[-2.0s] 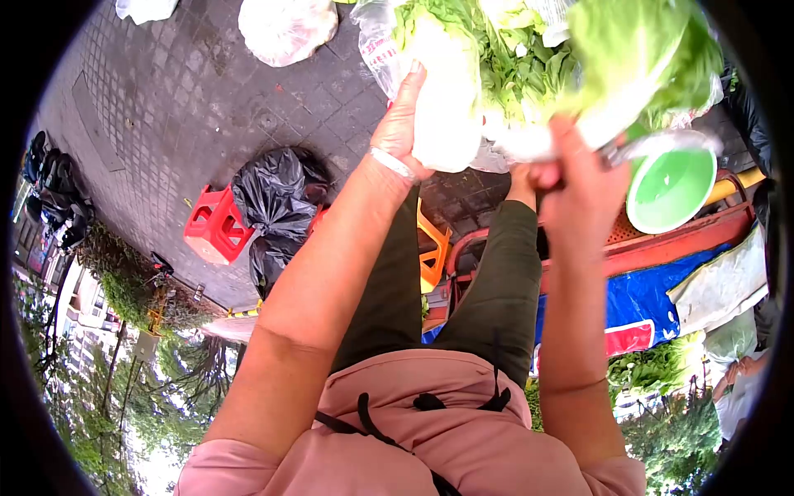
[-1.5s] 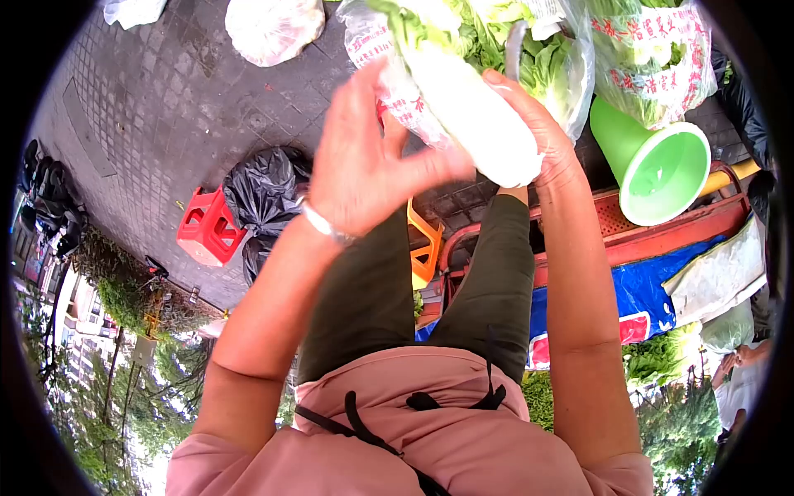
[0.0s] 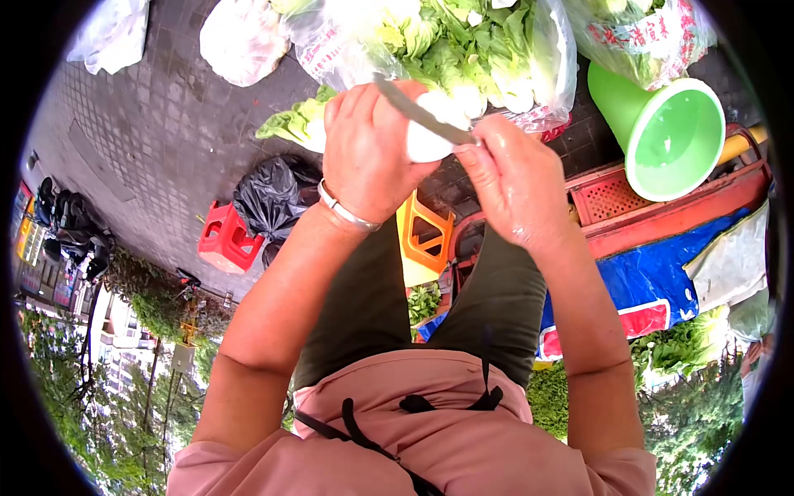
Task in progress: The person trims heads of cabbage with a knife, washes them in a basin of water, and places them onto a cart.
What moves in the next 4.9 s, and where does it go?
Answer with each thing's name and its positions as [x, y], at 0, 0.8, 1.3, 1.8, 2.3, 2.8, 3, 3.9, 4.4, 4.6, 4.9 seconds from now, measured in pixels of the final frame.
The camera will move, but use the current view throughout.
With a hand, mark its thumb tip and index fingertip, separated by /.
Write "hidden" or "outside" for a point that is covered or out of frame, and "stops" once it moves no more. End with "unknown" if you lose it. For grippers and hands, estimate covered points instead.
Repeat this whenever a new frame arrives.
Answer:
small knife with wooden handle: [437, 125] hidden hidden hidden [538, 44] stops
head of napa cabbage: [366, 124] [641, 198] [637, 118] [741, 219] [727, 281] [605, 363] [590, 361] [618, 341] hidden hidden hidden
open clear plastic bag of cabbages: [440, 56] [440, 56] [440, 56] [440, 56] [440, 56] [440, 56] [440, 56] [440, 56] [440, 56] [440, 56] [418, 87]
left hand: [431, 142]/[423, 92] [688, 157]/[646, 121] [561, 156]/[548, 146] [590, 187]/[584, 172] [397, 145]/[395, 126] [493, 220]/[490, 203] [542, 247]/[539, 233] [559, 263]/[554, 250] [467, 153]/[465, 132] [409, 122]/[403, 101] [372, 142]/[358, 139]
right hand: [466, 142]/[488, 146] [661, 175]/[650, 149] [632, 112]/[652, 103] [750, 224]/[760, 230] [733, 330]/[736, 312] [611, 388]/[610, 370] [600, 381]/[596, 369] [617, 348]/[617, 342] [616, 225]/[617, 213] [544, 74]/[546, 65] [537, 37]/[546, 38]

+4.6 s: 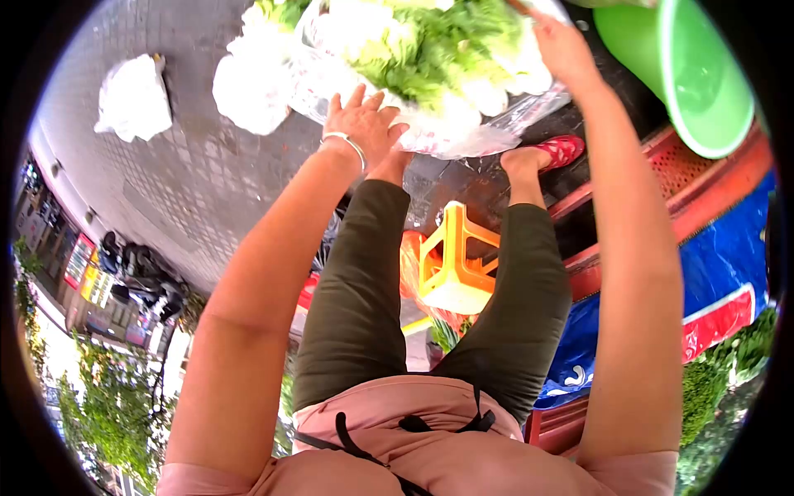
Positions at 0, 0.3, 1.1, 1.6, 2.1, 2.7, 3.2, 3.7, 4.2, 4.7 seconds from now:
small knife with wooden handle: [516, 6] [516, 2] outside [534, 8] [553, 26] [478, 161] [485, 147] [495, 125] [404, 81] outside
head of napa cabbage: hidden hidden hidden hidden hidden [327, 72] [364, 177] [282, 233] [210, 204] [185, 236]
open clear plastic bag of cabbages: [434, 68] [420, 93] [437, 72] [431, 45] stops
left hand: [401, 130]/[393, 110] [379, 163]/[367, 163] outside unknown
right hand: [536, 32]/[537, 23] outside outside unknown

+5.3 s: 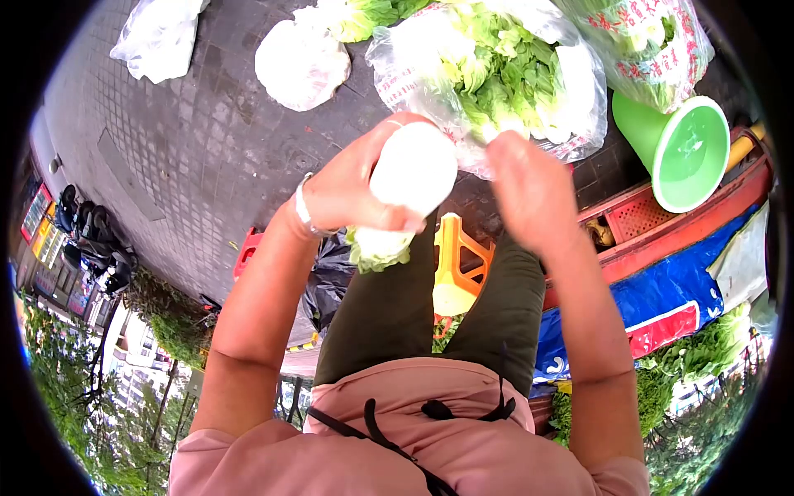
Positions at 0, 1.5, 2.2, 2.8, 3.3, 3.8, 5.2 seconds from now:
small knife with wooden handle: hidden [496, 58] [496, 58] [496, 58] [496, 58] hidden [527, 93]
head of napa cabbage: [403, 188] [659, 133] [761, 241] [714, 335] [644, 376] [657, 363] hidden
open clear plastic bag of cabbages: [490, 81] [490, 81] [490, 81] [490, 81] [490, 81] [490, 81] [485, 124]
left hand: [419, 226]/[435, 137] [566, 194]/[557, 187] [558, 183]/[551, 172] [506, 157]/[495, 145] [611, 251]/[605, 238] [607, 248]/[603, 238] [467, 152]/[466, 145]
right hand: [500, 149]/[508, 151] [654, 129]/[671, 125] unknown

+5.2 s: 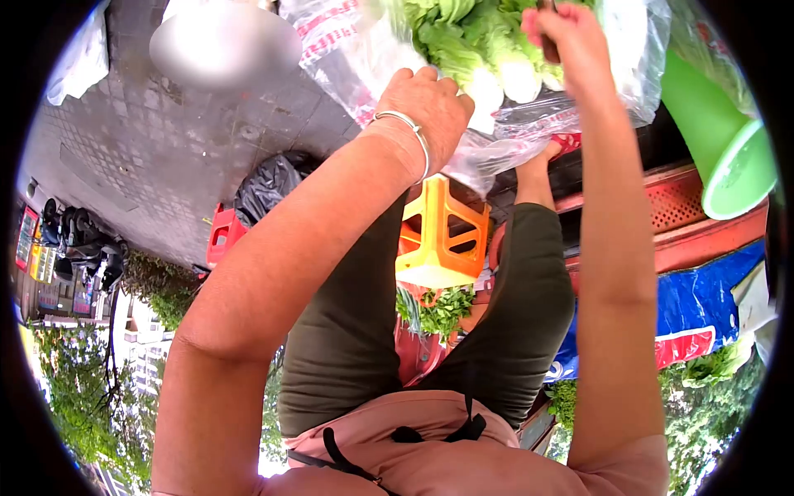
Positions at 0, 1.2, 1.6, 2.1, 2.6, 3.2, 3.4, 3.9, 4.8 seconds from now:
small knife with wooden handle: [548, 27] [685, 87] [607, 95] [596, 83] [591, 97] [562, 171] [552, 145] hidden [585, 126]
head of napa cabbage: hidden [576, 72] [576, 72] [578, 87] [572, 93] [641, 207] [699, 246] [133, 56] [102, 211]
open clear plastic bag of cabbages: [478, 68] [513, 76] [493, 76] [498, 13] stops
left hand: [446, 124]/[445, 110] [575, 80]/[553, 70] [559, 92]/[547, 90] [578, 75]/[570, 79] [569, 63]/[565, 69] [545, 210]/[495, 164] [494, 212]/[474, 115] [330, 99]/[287, 69] [139, 178]/[245, 73]
right hand: [538, 20]/[535, 26] [659, 92]/[663, 80] [592, 101]/[597, 91] [587, 96]/[591, 84] [594, 129]/[585, 119] [561, 272]/[573, 231] [547, 317]/[574, 261] unknown

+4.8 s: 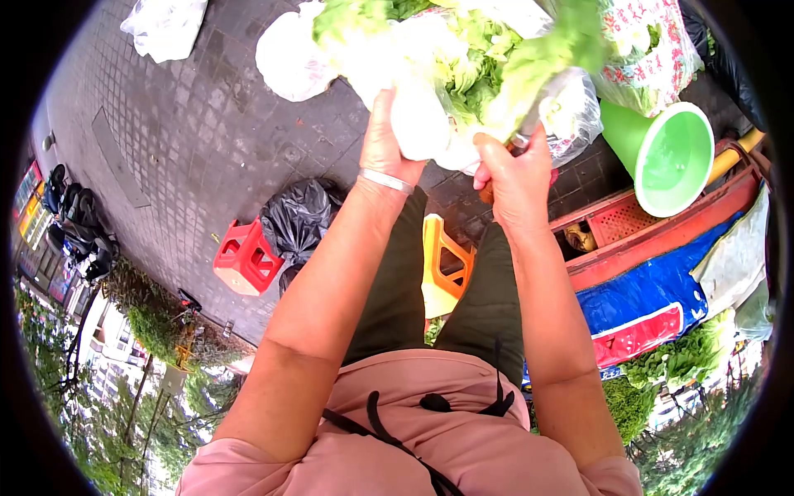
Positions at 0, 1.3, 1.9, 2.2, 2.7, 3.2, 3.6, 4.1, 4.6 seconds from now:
small knife with wooden handle: [522, 131] [472, 155] [518, 68] [533, 38] [533, 38] [533, 38] [533, 38] [533, 38] hidden
head of napa cabbage: [391, 77] [429, 166] [397, 141] [477, 109] [680, 200] [651, 163] [670, 149] [749, 237] [721, 330]
left hand: [382, 83]/[412, 78] [465, 178]/[464, 131] [437, 167]/[426, 119] [490, 149]/[483, 83] [702, 197]/[680, 160] [616, 162]/[608, 142] [609, 162]/[604, 145] [603, 181]/[603, 163] [507, 144]/[506, 127]
right hand: [480, 129]/[499, 114] [504, 193]/[513, 186] [542, 105]/[546, 122] [547, 75]/[539, 60] [701, 210]/[671, 164] [654, 129]/[651, 132] [682, 141]/[687, 139] [751, 241]/[756, 247] [731, 333]/[735, 332]

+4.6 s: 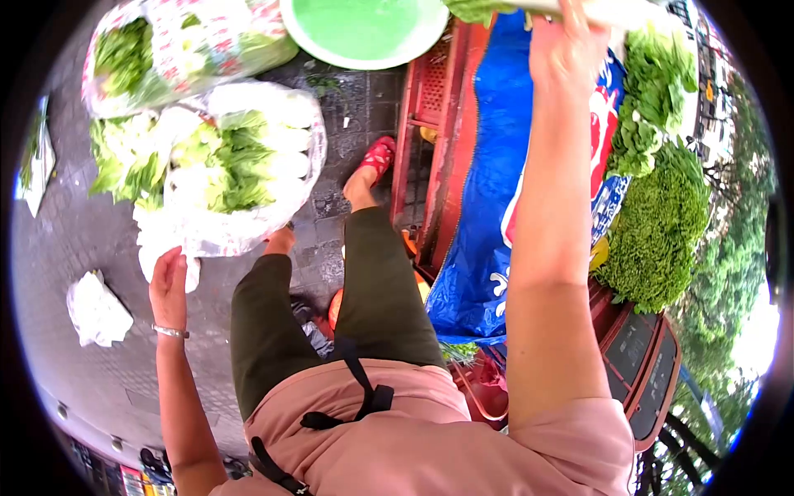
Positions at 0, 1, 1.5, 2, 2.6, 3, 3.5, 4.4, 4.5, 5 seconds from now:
small knife with wooden handle: hidden hidden hidden hidden [221, 113] [254, 128] [286, 108] [286, 106] [284, 110] [279, 126]
head of napa cabbage: [558, 10] [651, 128] hidden hidden hidden hidden hidden hidden hidden hidden
open clear plastic bag of cabbages: [242, 167] [242, 167] [242, 167] [242, 167] [242, 167] [249, 183] [277, 183] [278, 189] stops
left hand: [181, 259]/[179, 247] [394, 184]/[387, 172] [329, 227]/[321, 221] [211, 316]/[213, 262] [173, 291]/[178, 271] [246, 228]/[240, 220] [273, 208]/[267, 205] [278, 174]/[274, 175] [277, 170]/[276, 172] [257, 158]/[272, 157]
right hand: outside [671, 134]/[666, 138] [545, 95]/[536, 85] [278, 137]/[281, 131] [201, 115]/[211, 108] [251, 150]/[254, 143] [285, 123]/[288, 94] [285, 121]/[289, 95] [282, 125]/[286, 98] [268, 146]/[269, 115]

